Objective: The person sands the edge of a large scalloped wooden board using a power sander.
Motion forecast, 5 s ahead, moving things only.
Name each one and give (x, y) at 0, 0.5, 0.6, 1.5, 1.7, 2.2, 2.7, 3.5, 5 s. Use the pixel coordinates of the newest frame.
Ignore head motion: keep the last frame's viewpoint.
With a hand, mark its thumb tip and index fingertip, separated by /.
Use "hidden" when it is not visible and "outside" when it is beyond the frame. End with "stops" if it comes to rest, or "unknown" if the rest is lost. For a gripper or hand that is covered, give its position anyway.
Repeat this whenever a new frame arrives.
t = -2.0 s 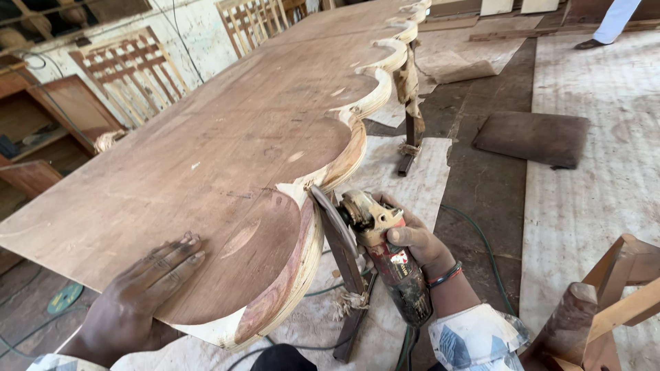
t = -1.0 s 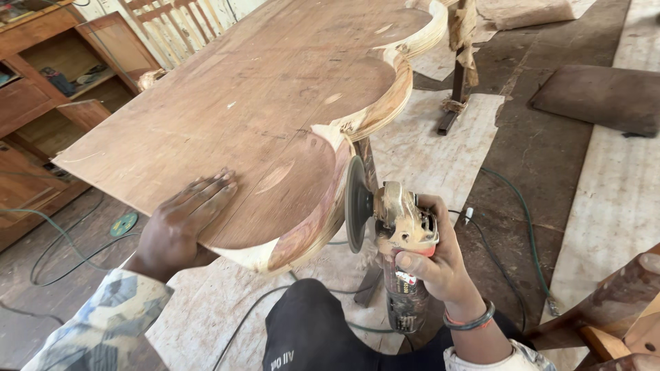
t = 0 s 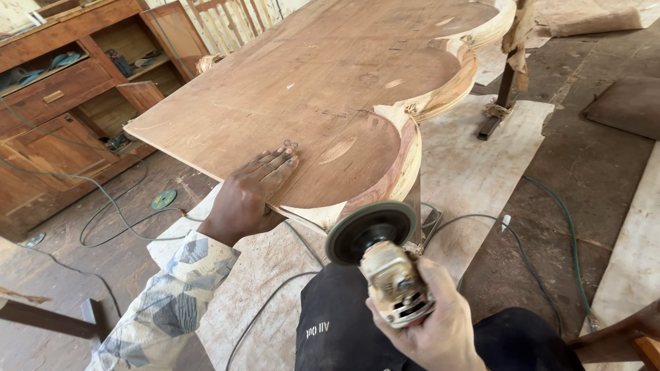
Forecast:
red and silver angle grinder with sanding disc: (394, 280) (392, 285) (405, 278) (447, 216) (459, 205) (464, 174) (459, 199) (389, 275) (459, 188)
left hand: (291, 199)/(295, 157) (281, 205)/(288, 163) (278, 205)/(287, 163) (281, 207)/(282, 164) (280, 209)/(283, 163) (277, 210)/(284, 165) (283, 200)/(285, 161) (281, 201)/(285, 165) (278, 205)/(279, 166)
right hand: (373, 303)/(398, 262) (377, 306)/(425, 267) (383, 304)/(438, 256) (444, 229)/(446, 182) (468, 204)/(444, 165) (482, 171)/(452, 135) (465, 207)/(453, 161) (369, 303)/(419, 253) (471, 184)/(440, 150)

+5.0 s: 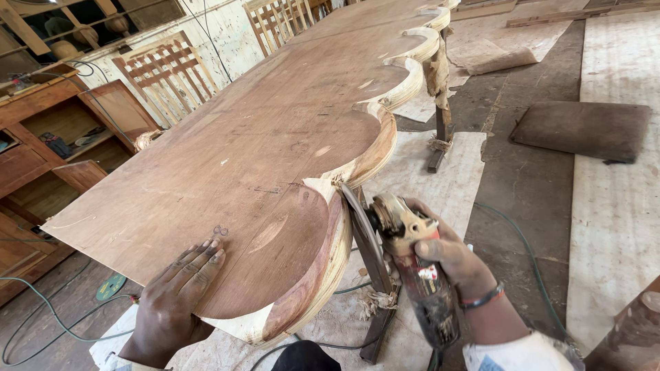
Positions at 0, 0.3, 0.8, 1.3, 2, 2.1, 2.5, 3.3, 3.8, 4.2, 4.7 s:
red and silver angle grinder with sanding disc: (410, 247) (411, 239) (409, 287) (332, 366) (431, 288) (436, 302) (368, 363) (431, 304) (422, 279) (349, 336) (329, 316)
left hand: (225, 293)/(220, 252) (225, 295)/(222, 253) (231, 292)/(224, 258) (224, 289)/(225, 249) (228, 284)/(223, 247) (229, 281)/(225, 245) (236, 285)/(232, 247) (245, 281)/(236, 247) (249, 280)/(238, 247) (242, 279)/(238, 245) (242, 274)/(243, 245)
right hand: (420, 245)/(387, 207) (422, 238)/(390, 196) (404, 318)/(402, 251) outside/(352, 337) (420, 312)/(445, 254) (424, 339)/(456, 276) (416, 343)/(415, 313) (421, 357)/(455, 282) (413, 333)/(429, 253) outside/(369, 296) outside/(359, 284)

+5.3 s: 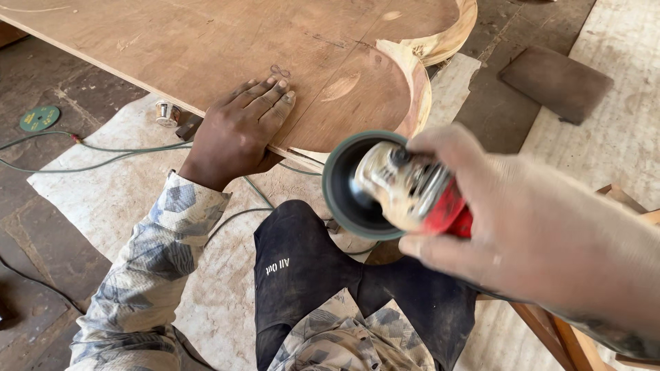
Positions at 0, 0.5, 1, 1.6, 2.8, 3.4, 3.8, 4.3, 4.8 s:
red and silver angle grinder with sanding disc: (404, 190) (439, 212) (450, 216) (460, 212) (503, 166) (468, 188) (491, 121) (466, 163) (462, 177)
left hand: (284, 133)/(290, 97) (285, 131)/(294, 100) (285, 130)/(294, 102) (285, 129)/(294, 100) (295, 128)/(294, 92) (268, 148)/(291, 114) (348, 73)/(356, 45) (354, 71)/(358, 41) (353, 65)/(357, 39)
right hand: (422, 242)/(445, 159) (435, 263)/(468, 181) (427, 255)/(487, 187) (431, 235)/(504, 184) (485, 212)/(513, 130) (463, 230)/(490, 165) (485, 142)/(507, 109) (455, 180)/(479, 153) (461, 182)/(462, 168)

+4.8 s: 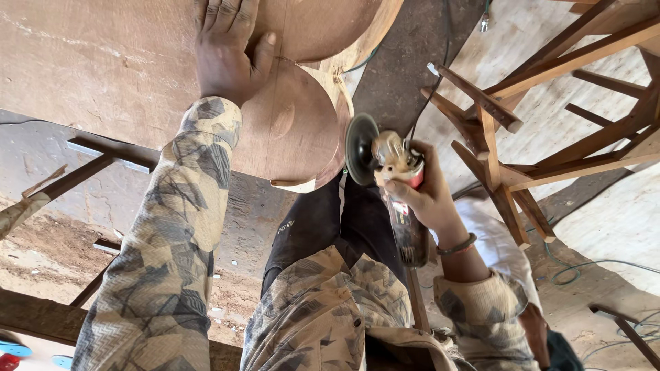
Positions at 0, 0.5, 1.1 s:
red and silver angle grinder with sanding disc: (395, 170) (391, 142) (389, 133)
left hand: (265, 30)/outside (265, 29)/outside (265, 25)/(258, 15)
right hand: (388, 186)/(402, 147) (379, 161)/(401, 117) (375, 158)/(400, 113)

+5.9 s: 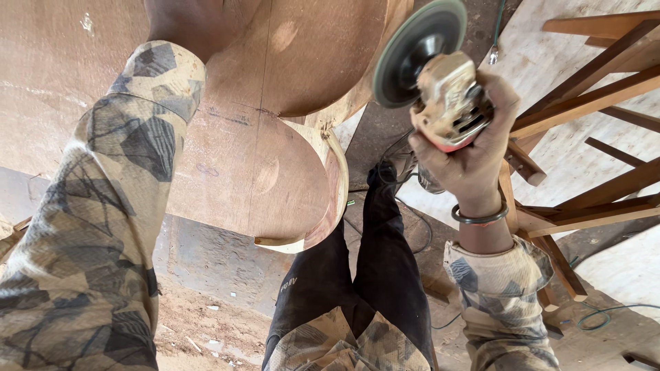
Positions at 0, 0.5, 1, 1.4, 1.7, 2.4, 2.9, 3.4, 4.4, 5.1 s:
red and silver angle grinder with sanding disc: (448, 98) (433, 110) (422, 122) (436, 72) (441, 17) (427, 83) (422, 124) (423, 105) (429, 11) outside
right hand: (418, 135)/(483, 81) (405, 146)/(469, 76) (404, 151)/(457, 84) (413, 115)/(471, 34) (415, 60)/outside (406, 113)/(445, 44) (410, 146)/(432, 90) (423, 120)/(441, 72) (409, 70)/outside (447, 29)/outside

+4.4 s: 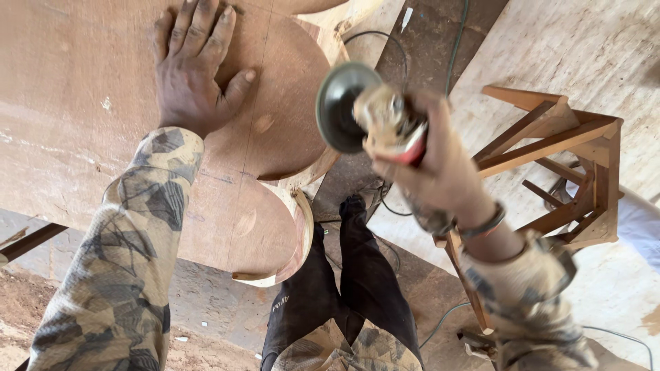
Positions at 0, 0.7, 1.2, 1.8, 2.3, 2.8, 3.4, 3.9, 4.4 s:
red and silver angle grinder with sanding disc: (388, 126) (436, 90) (406, 38) outside outside outside outside (420, 27) outside
right hand: (373, 163)/(396, 103) (408, 122)/(461, 73) (378, 79)/(442, 19) (434, 26)/outside (401, 40)/outside (407, 25)/outside (423, 26)/outside (392, 68)/(455, 5) outside

